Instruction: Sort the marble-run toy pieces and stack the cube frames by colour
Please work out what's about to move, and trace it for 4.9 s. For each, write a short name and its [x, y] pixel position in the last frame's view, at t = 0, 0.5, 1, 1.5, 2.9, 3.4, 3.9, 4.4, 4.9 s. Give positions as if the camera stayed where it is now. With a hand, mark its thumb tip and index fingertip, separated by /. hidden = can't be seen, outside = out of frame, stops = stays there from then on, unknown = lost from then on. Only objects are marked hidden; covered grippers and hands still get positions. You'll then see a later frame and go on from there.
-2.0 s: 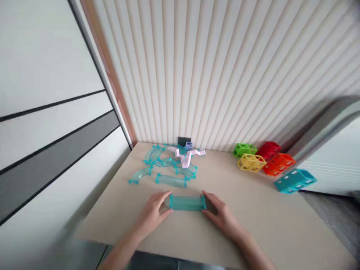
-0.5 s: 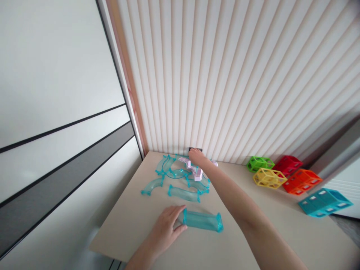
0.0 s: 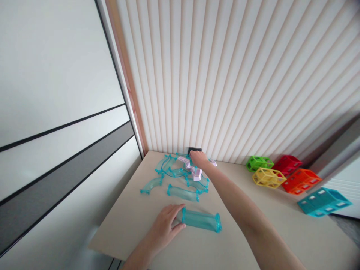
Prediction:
teal straight track piece: hidden [184, 156] [186, 150] [180, 151] [202, 217] stops
left hand: [181, 225]/[185, 206] [181, 224]/[185, 206] [181, 225]/[185, 206] [181, 224]/[185, 206] [191, 220]/[194, 202] [188, 220]/[194, 204] [185, 222]/[189, 203] [185, 223]/[185, 201] [183, 224]/[184, 208]
right hand: [190, 160]/[190, 155] [190, 159]/[192, 155] [196, 152]/[190, 148] [187, 151]/[190, 150] [215, 208]/[209, 208] [218, 231]/[217, 209] [217, 228]/[214, 206] [218, 229]/[216, 206] [215, 231]/[214, 213]

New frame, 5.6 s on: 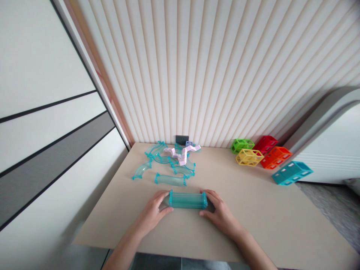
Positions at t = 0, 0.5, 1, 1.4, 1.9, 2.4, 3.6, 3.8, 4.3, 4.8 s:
teal wavy track piece: [155, 149] [155, 149] [155, 148] [154, 148] [147, 148] [144, 148] stops
left hand: [171, 206]/[171, 193] [149, 167]/[151, 163] [153, 152]/[149, 153] [150, 152]/[147, 153] [145, 152]/[142, 152] [141, 154]/[139, 151] [146, 161]/[149, 161] [147, 160]/[148, 160] [146, 158]/[149, 157] [143, 158]/[151, 151]

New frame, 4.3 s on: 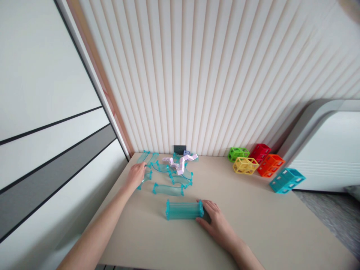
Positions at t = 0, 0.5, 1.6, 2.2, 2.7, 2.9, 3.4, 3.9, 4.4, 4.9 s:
teal straight track piece: [152, 160] [153, 162] [167, 174] [184, 194] [186, 204] stops
left hand: [145, 168]/[147, 167] [141, 168]/[149, 161] [155, 173]/[158, 173] [168, 194]/[172, 195] [167, 214]/[173, 201] [166, 214]/[172, 203] [166, 214]/[171, 200] [166, 214]/[169, 197] [165, 215]/[165, 195] [166, 217]/[167, 198]
right hand: [198, 218]/[196, 204] [198, 219]/[196, 204] [207, 210]/[208, 190] [200, 199]/[199, 185] [202, 210]/[201, 197] [201, 213]/[202, 197] [200, 215]/[200, 199] [200, 214]/[200, 198] [202, 217]/[202, 196] [200, 218]/[198, 205]

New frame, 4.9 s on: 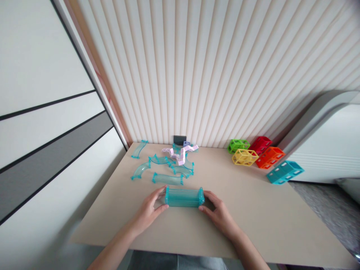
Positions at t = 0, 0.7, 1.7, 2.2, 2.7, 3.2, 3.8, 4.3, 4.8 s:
teal straight track stack: [184, 202] [185, 202] [185, 201] [185, 201] [186, 201] [186, 201] [186, 201] [191, 200] [207, 192]
teal straight track piece: [184, 195] [185, 195] [185, 195] [185, 194] [186, 194] [186, 194] [186, 194] [191, 193] [207, 186]
left hand: [166, 204]/[167, 187] [166, 204]/[168, 191] [167, 205]/[168, 192] [167, 204]/[169, 193] [167, 204]/[170, 192] [167, 203]/[170, 193] [165, 203]/[168, 192] [170, 208]/[176, 199] [187, 196]/[189, 195]
right hand: [199, 206]/[198, 194] [198, 206]/[197, 194] [199, 207]/[196, 194] [200, 207]/[196, 194] [201, 208]/[195, 194] [201, 208]/[196, 194] [202, 208]/[197, 194] [207, 206]/[203, 205] [222, 197]/[218, 199]

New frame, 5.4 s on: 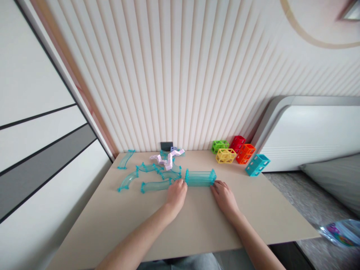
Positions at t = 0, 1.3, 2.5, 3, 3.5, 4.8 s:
teal straight track stack: [200, 181] [203, 161] [201, 151] stops
teal straight track piece: [200, 176] [203, 157] [201, 148] stops
left hand: [183, 187]/[185, 188] [190, 166]/[192, 168] [195, 160]/[192, 157] [195, 159]/[192, 156] [194, 158]/[191, 154] [160, 186]/[161, 181]
right hand: [212, 186]/[210, 186] [213, 166]/[212, 168] [205, 160]/[208, 158] unknown

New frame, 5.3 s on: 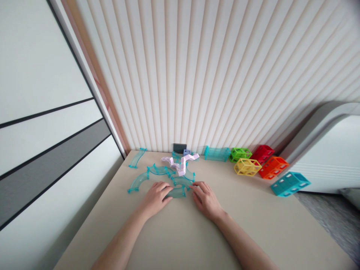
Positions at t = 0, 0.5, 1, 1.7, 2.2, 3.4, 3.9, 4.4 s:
teal wavy track piece: [175, 192] [179, 198] [180, 195] [180, 199] [183, 204] [184, 205] [182, 204] [181, 202]
left hand: [169, 196]/[174, 190] [176, 203]/[178, 196] [176, 201]/[178, 192] [174, 204]/[174, 195] [176, 208]/[178, 198] [169, 198]/[172, 189] [133, 169]/[136, 165] [134, 171]/[134, 171]
right hand: [195, 193]/[188, 188] [189, 203]/[186, 192] [192, 201]/[189, 191] [204, 191]/[196, 185] [193, 182]/[192, 172] [198, 181]/[196, 173] [190, 214]/[185, 205] [186, 210]/[181, 201]

